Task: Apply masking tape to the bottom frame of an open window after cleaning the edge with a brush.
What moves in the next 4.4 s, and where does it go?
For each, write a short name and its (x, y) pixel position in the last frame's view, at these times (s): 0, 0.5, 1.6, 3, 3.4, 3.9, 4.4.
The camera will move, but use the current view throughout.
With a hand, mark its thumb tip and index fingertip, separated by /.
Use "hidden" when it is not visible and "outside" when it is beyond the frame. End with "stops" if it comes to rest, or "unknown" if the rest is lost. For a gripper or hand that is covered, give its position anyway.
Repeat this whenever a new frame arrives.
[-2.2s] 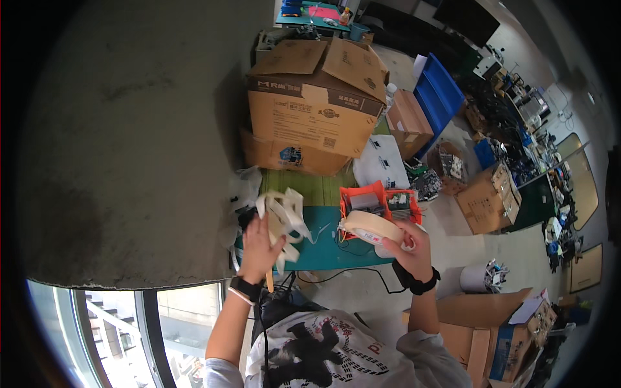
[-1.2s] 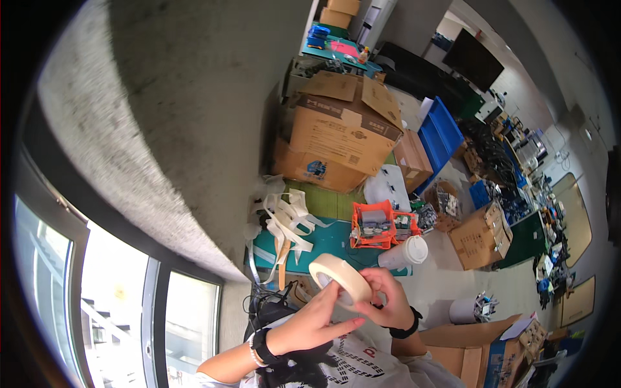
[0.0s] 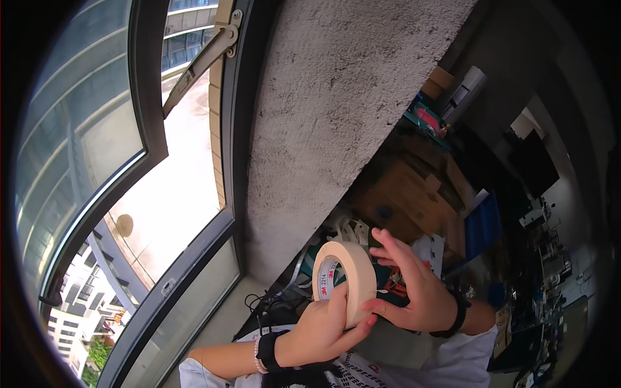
roll of masking tape: (344, 282) (342, 286) (222, 325) (182, 265) (188, 255) (180, 271) (185, 259)
left hand: (372, 322)/(353, 284) (352, 337)/(334, 312) (244, 362)/(225, 347) (178, 250)/(174, 276) (180, 234)/(172, 251) (161, 252)/(168, 278) (173, 230)/(167, 256)
right hand: (368, 304)/(381, 244) (375, 293)/(382, 293) (252, 325)/(253, 322) (217, 231)/(220, 231) (222, 228)/(224, 228) stops

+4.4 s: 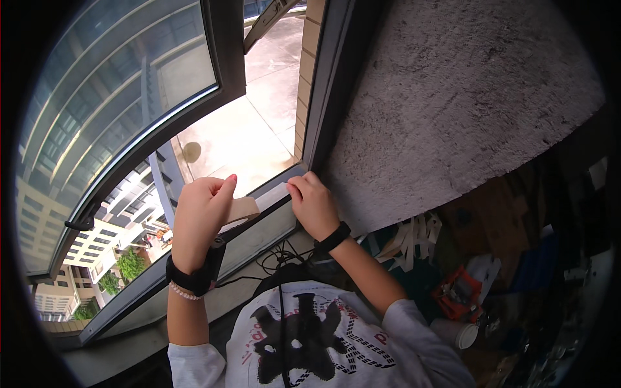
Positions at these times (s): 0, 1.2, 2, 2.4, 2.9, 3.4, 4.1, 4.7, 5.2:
roll of masking tape: (239, 212) (244, 201) (251, 203) (250, 202) (236, 208) (214, 207) (244, 200) (235, 206) (208, 228)
left hand: (232, 178)/(218, 205) (244, 164)/(232, 182) (249, 161)/(235, 178) (249, 157)/(234, 176) (219, 168)/(215, 180) (185, 203)/(184, 189) (242, 195)/(226, 181) (234, 203)/(218, 190) (200, 222)/(188, 213)
right hand: (292, 185)/(293, 185) (295, 185)/(301, 172) (304, 186)/(299, 174) (303, 199)/(298, 186) (271, 205)/(268, 195) stops

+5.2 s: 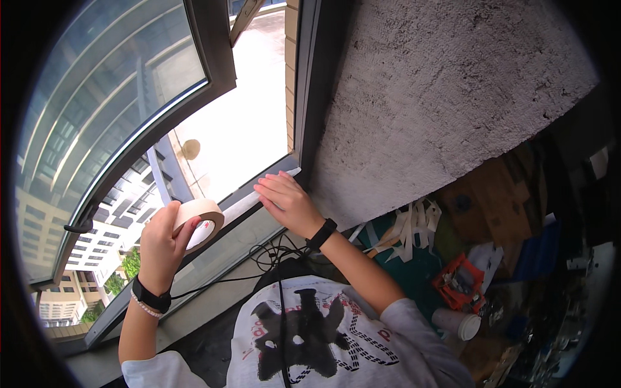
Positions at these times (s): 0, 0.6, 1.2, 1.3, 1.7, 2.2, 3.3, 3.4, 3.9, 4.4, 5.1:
roll of masking tape: (198, 225) (191, 227) (204, 225) (204, 224) (205, 225) (181, 240) (182, 243) (179, 241) (174, 253) (133, 289) (131, 283)
left hand: (190, 219)/(178, 211) (183, 218)/(175, 212) (186, 231)/(186, 233) (191, 227)/(188, 233) (196, 224)/(184, 232) (177, 235)/(162, 243) (156, 262)/(175, 251) (157, 256)/(176, 251) (169, 261)/(166, 262) (135, 294)/(127, 292) (117, 299)/(128, 288)
right hand: (262, 199)/(257, 188) (250, 212)/(244, 201) (257, 221)/(241, 202) (258, 224)/(242, 203) (262, 221)/(242, 201) (261, 221)/(241, 203) (235, 242)/(217, 224) (235, 240)/(217, 224) (242, 228)/(221, 218) (244, 224)/(223, 215) (234, 239)/(214, 225)

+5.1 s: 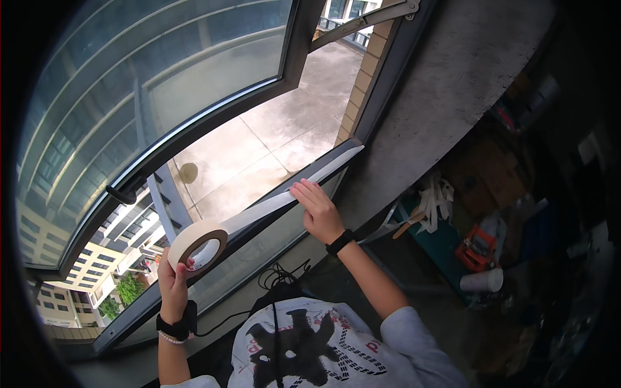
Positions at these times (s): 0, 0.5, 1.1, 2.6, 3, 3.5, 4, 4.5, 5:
roll of masking tape: (198, 247) (209, 247) (211, 251) (180, 269) (188, 278) (186, 275) (169, 298) (153, 298) (145, 301)
left hand: (179, 263)/(187, 257) (208, 248)/(194, 250) (203, 274)/(205, 259) (177, 273)/(160, 266) (186, 297)/(178, 283) (189, 286)/(180, 280) (175, 306)/(157, 296) (163, 307)/(144, 299) (149, 317)/(137, 307)
right hand: (309, 204)/(294, 189) (300, 217)/(282, 198) (277, 235)/(260, 217) (261, 252)/(246, 231) (261, 249)/(244, 229) (256, 251)/(237, 230) (256, 250)/(238, 229) (251, 250)/(237, 229) (230, 266)/(215, 247)

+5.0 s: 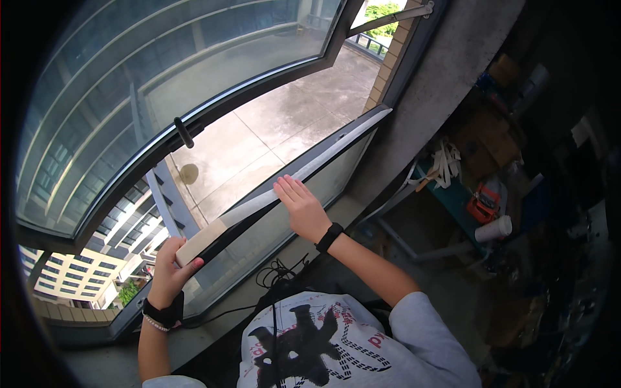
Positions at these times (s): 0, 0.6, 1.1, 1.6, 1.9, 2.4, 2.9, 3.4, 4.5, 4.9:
roll of masking tape: (201, 242) (197, 246) (176, 252) (181, 264) (175, 257) (173, 264) (158, 272) (165, 274) (166, 265) (161, 266)
left hand: (204, 259)/(187, 253) (208, 253)/(182, 252) (180, 261)/(166, 258) (188, 282)/(170, 276) (186, 265)/(164, 270) (181, 267)/(158, 272) (157, 275)/(145, 266) (154, 282)/(153, 274) (165, 261)/(154, 263) (156, 261)/(149, 262)
right hand: (291, 204)/(279, 184) (281, 219)/(263, 199) (266, 229)/(249, 211) (254, 239)/(233, 224) (253, 238)/(231, 224) (252, 239)/(231, 223) (241, 247)/(222, 232) (231, 256)/(211, 242) stops

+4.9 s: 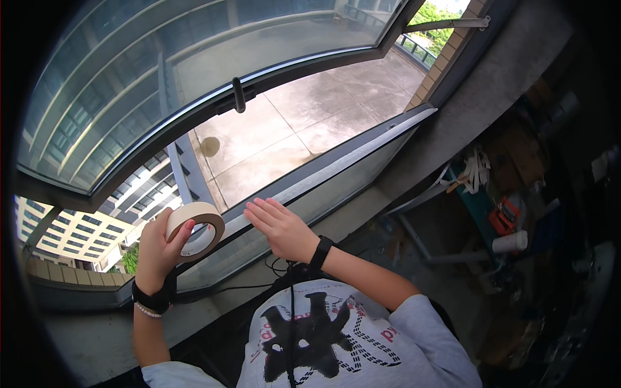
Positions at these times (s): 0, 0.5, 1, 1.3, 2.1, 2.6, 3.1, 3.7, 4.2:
roll of masking tape: (195, 231) (192, 231) (201, 230) (213, 221) (213, 240) (160, 280) (151, 283) (150, 276) (152, 272)
left hand: (193, 224)/(182, 225) (186, 251)/(177, 230) (201, 244)/(200, 235) (217, 233)/(214, 226) (218, 253)/(207, 246) (168, 290)/(153, 289) (159, 291)/(142, 283) (145, 286)/(143, 279) (154, 274)/(143, 275)
right hand: (271, 230)/(250, 211) (261, 240)/(238, 221) (262, 248)/(238, 228) (264, 236)/(248, 219) (260, 221)/(261, 206) (256, 226)/(249, 211) (256, 231)/(243, 217) (237, 246)/(217, 233) (226, 256)/(205, 242)

